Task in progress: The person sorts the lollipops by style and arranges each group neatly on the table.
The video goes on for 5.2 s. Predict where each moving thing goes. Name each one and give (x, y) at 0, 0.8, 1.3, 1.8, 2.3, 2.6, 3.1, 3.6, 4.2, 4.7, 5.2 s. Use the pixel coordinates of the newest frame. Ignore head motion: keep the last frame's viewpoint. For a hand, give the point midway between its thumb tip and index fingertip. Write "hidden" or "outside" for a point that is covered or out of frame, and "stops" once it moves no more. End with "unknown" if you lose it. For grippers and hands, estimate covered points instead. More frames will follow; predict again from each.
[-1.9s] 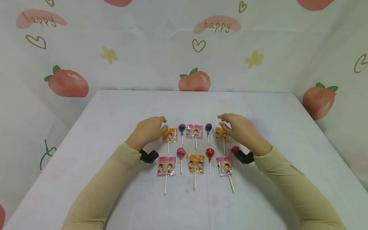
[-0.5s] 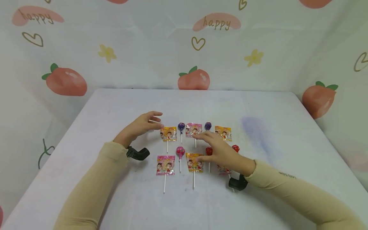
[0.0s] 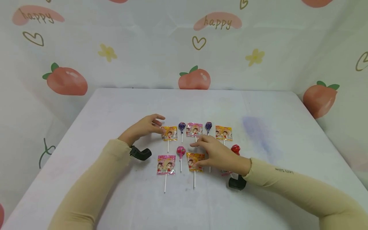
flat lollipop in orange wrapper: (169, 135) (169, 135) (169, 135) (169, 135) (169, 135) (169, 135) (169, 134) (169, 133) (167, 115) (168, 100) (172, 111)
left hand: (163, 125) (164, 127) (167, 128) (168, 130) (168, 130) (168, 132) (167, 132) (167, 131) (166, 109) (163, 94) (167, 105)

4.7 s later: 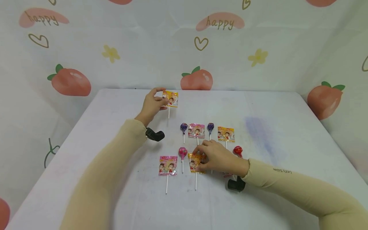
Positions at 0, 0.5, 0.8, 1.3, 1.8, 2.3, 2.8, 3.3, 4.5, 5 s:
flat lollipop in orange wrapper: (170, 100) (174, 111) (175, 112) (175, 112) stops
left hand: (165, 94) (169, 106) (170, 106) (170, 108) (170, 110) stops

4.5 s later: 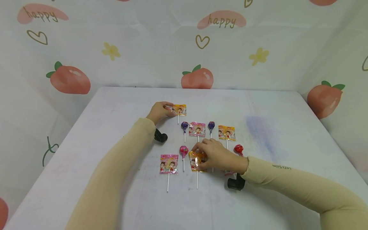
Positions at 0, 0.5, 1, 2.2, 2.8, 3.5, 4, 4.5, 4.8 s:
flat lollipop in orange wrapper: (198, 163) (198, 163) (199, 161) (197, 161) (201, 136) (200, 88) (197, 90) (193, 99) (193, 103)
right hand: (193, 162) (194, 162) (194, 159) (190, 158) (197, 132) (197, 81) (194, 83) (192, 94) (192, 98)

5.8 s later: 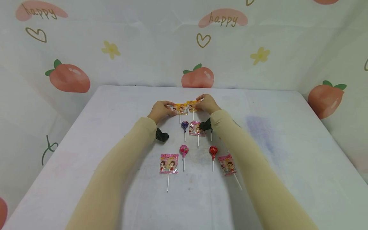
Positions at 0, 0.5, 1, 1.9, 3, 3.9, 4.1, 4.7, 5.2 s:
right hand: (194, 102) (194, 105) (194, 105) (214, 82) (226, 116) (221, 130) stops

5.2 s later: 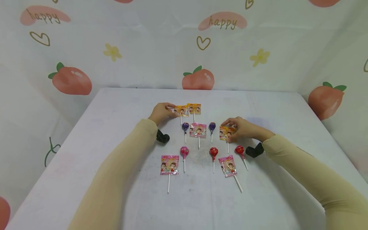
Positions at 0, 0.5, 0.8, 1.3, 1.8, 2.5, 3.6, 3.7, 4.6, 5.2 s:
flat lollipop in orange wrapper: (228, 135) (229, 134) (229, 134) (230, 131) (228, 128) (229, 127) (222, 97) (221, 94) (210, 100) (208, 108)
right hand: (222, 133) (223, 133) (224, 133) (226, 129) (226, 125) (228, 121) (223, 93) (221, 90) (211, 96) (207, 103)

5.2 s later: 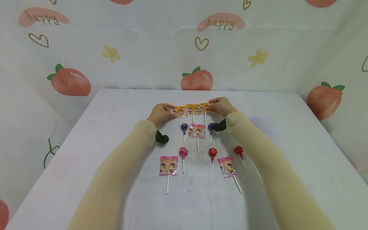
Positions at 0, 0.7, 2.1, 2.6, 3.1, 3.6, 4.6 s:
right hand: (206, 104) (207, 106) (208, 101) (203, 109) (199, 123) (197, 128) (199, 128)

